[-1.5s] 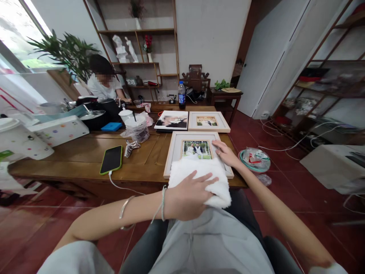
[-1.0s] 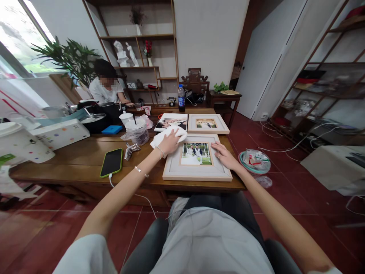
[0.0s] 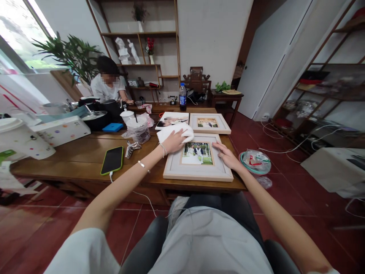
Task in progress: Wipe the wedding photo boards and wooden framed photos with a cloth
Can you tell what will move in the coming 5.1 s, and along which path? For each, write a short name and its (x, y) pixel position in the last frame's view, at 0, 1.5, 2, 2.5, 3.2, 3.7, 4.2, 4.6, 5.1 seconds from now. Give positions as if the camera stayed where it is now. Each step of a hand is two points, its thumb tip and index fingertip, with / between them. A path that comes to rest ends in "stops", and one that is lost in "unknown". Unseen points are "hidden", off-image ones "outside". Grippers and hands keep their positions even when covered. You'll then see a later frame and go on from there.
white cleaning cloth: (175, 134) (175, 156) (176, 156) (178, 142) (180, 137) (183, 167) (181, 141) (185, 143) (195, 165)
left hand: (183, 142)/(188, 139) (183, 168)/(188, 167) (187, 168)/(191, 162) (181, 154)/(191, 151) (189, 146)/(195, 141) (193, 176)/(197, 176) (188, 151)/(196, 147) (192, 154)/(199, 151) (201, 179)/(210, 174)

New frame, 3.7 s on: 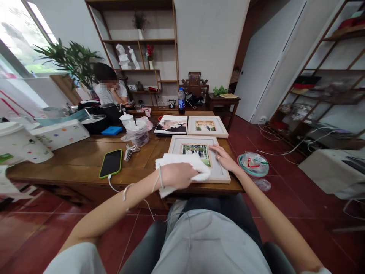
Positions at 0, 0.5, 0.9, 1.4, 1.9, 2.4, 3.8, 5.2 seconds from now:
white cleaning cloth: (181, 169) (180, 144) (184, 146) (194, 167) (201, 141) (194, 159) (193, 170) (188, 156)
left hand: (191, 178)/(195, 179) (187, 154)/(195, 150) (190, 156)/(197, 154) (199, 181)/(208, 176) (208, 145)/(211, 146) (203, 168)/(209, 166) (194, 183)/(206, 184) (193, 168)/(202, 164)

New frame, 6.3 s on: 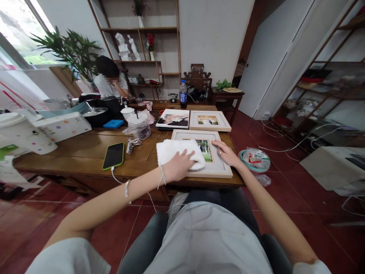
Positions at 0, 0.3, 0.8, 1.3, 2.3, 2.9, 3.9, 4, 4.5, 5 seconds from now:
white cleaning cloth: (180, 155) (176, 131) (174, 155) (177, 151) (182, 161) (179, 131) (187, 133) (186, 131) (194, 167) (192, 144)
left hand: (184, 166)/(195, 162) (182, 141)/(188, 136) (178, 165)/(188, 163) (181, 163)/(192, 159) (192, 174)/(196, 174) (190, 141)/(193, 138) (197, 145)/(200, 142) (197, 140)/(201, 137) (206, 181)/(208, 179) (202, 154)/(206, 153)

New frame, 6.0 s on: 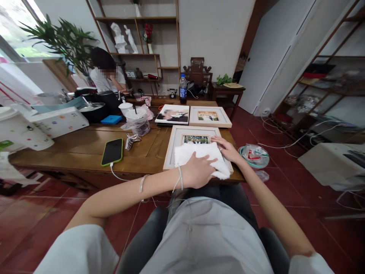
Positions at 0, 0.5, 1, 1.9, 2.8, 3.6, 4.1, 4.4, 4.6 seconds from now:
white cleaning cloth: (201, 161) (208, 122) (188, 127) (175, 127) (175, 151) (175, 155) (178, 149) (177, 125) (181, 132)
left hand: (213, 175)/(214, 174) (208, 129)/(215, 129) (188, 136)/(193, 137) (178, 138)/(186, 134) (184, 167)/(192, 160) (185, 169)/(190, 164) (188, 159)/(194, 153) (187, 133)/(191, 130) (189, 142)/(194, 139)

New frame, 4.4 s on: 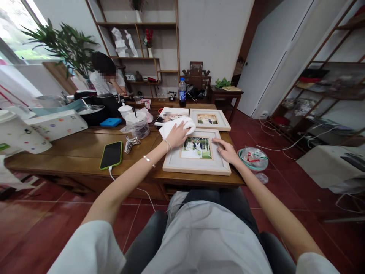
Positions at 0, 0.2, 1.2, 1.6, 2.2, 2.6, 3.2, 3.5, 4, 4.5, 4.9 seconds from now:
white cleaning cloth: (177, 128) (180, 135) (183, 128) (180, 157) (184, 140) (187, 134) (193, 156) (189, 134) (195, 151) (202, 163) (191, 144)
left hand: (186, 137)/(190, 133) (188, 145)/(193, 142) (191, 138)/(196, 135) (191, 168)/(191, 170) (193, 151)/(199, 148) (196, 144)/(201, 142) (203, 169)/(206, 165) (200, 144)/(204, 140) (208, 162)/(208, 161) (217, 177)/(220, 173) (204, 154)/(207, 150)

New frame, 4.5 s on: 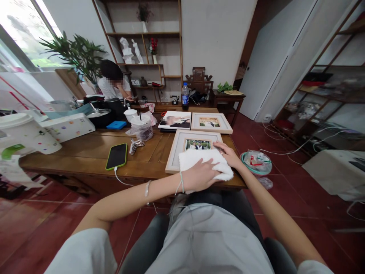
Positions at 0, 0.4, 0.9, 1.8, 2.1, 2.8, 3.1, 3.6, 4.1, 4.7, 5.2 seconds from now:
white cleaning cloth: (204, 165) (194, 146) (202, 135) (183, 162) (181, 137) (182, 167) (180, 153) (181, 133) (180, 162) (182, 131) (189, 169)
left hand: (219, 179)/(222, 175) (207, 156)/(209, 153) (201, 145)/(209, 146) (187, 173)/(194, 172) (186, 147)/(193, 142) (186, 176)/(194, 178) (182, 163)/(192, 163) (182, 142)/(190, 140) (185, 176)/(193, 175) (189, 140)/(193, 139) (195, 182)/(202, 182)

